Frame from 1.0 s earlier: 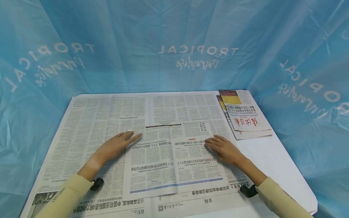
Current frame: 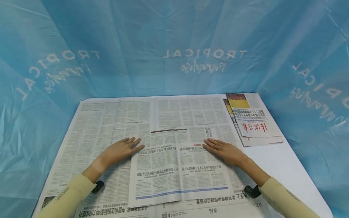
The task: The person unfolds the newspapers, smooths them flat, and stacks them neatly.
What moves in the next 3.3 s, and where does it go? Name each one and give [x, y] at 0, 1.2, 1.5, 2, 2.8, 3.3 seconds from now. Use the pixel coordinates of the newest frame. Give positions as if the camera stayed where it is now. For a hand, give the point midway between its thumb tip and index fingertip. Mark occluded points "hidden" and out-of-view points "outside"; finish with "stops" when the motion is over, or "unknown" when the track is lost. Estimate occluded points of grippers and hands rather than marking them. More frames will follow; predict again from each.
Chinese newspaper: [178, 167] [179, 165] [179, 165] [179, 165] [179, 163] [180, 153]
left hand: [136, 149] [136, 144] [135, 144] [136, 144] [137, 140] [133, 135]
right hand: [210, 150] [209, 150] [209, 150] [210, 151] [210, 152] [217, 141]

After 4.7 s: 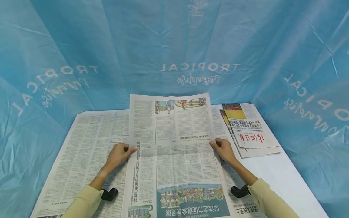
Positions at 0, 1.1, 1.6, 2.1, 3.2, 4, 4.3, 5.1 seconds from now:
Chinese newspaper: [173, 154] [175, 159] [175, 159] [175, 160] [177, 158] [180, 160] [184, 160] [184, 161]
left hand: [132, 153] [134, 153] [134, 151] [187, 147] [210, 148] [202, 145] [189, 145] [164, 149]
right hand: [214, 146] [216, 159] [218, 168] [218, 170] [220, 171] [215, 155] stops

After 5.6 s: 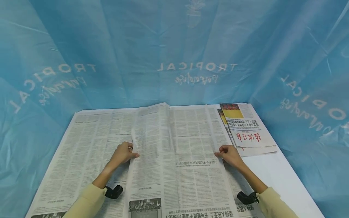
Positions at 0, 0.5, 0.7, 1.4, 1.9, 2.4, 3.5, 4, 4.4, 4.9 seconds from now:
Chinese newspaper: [176, 157] [165, 158] [162, 158] [147, 158] [146, 158] [146, 158] [146, 156] [140, 159] stops
left hand: [135, 154] [111, 159] [102, 161] [67, 160] [56, 161] [54, 161] [51, 161] [99, 148] [133, 142] [164, 147]
right hand: [218, 155] [223, 153] [225, 152] [231, 151] [232, 151] [232, 152] [232, 152] [233, 148] [241, 143] [243, 146]

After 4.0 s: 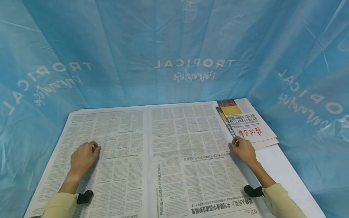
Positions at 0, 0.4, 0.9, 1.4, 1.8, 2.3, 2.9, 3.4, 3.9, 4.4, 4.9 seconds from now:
Chinese newspaper: [243, 120] [243, 120] [243, 120] [244, 122] [238, 128] [210, 135] [194, 144] [186, 148] [174, 155] [174, 157] [175, 159]
left hand: [98, 149] [132, 141] [164, 146] [178, 141] [178, 138] [179, 136] [175, 130] [169, 135] [154, 141] [157, 130] [158, 133]
right hand: [233, 145] [240, 139] [243, 142] [243, 142] [234, 146] [203, 155] [183, 171] [186, 163] [194, 164] [195, 168] [197, 172]

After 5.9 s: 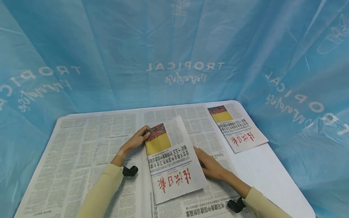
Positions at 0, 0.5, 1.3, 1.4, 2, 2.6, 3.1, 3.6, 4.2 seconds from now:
Chinese newspaper: [171, 159] [170, 162] [167, 166] [164, 167] [162, 173] [169, 172] stops
left hand: [151, 134] [152, 135] [143, 137] [144, 140] [127, 152] [124, 150] [127, 156] [130, 160] [128, 161]
right hand: [192, 159] [187, 167] [189, 167] [190, 166] [199, 166] [206, 162] [204, 148] [203, 150] [203, 151]

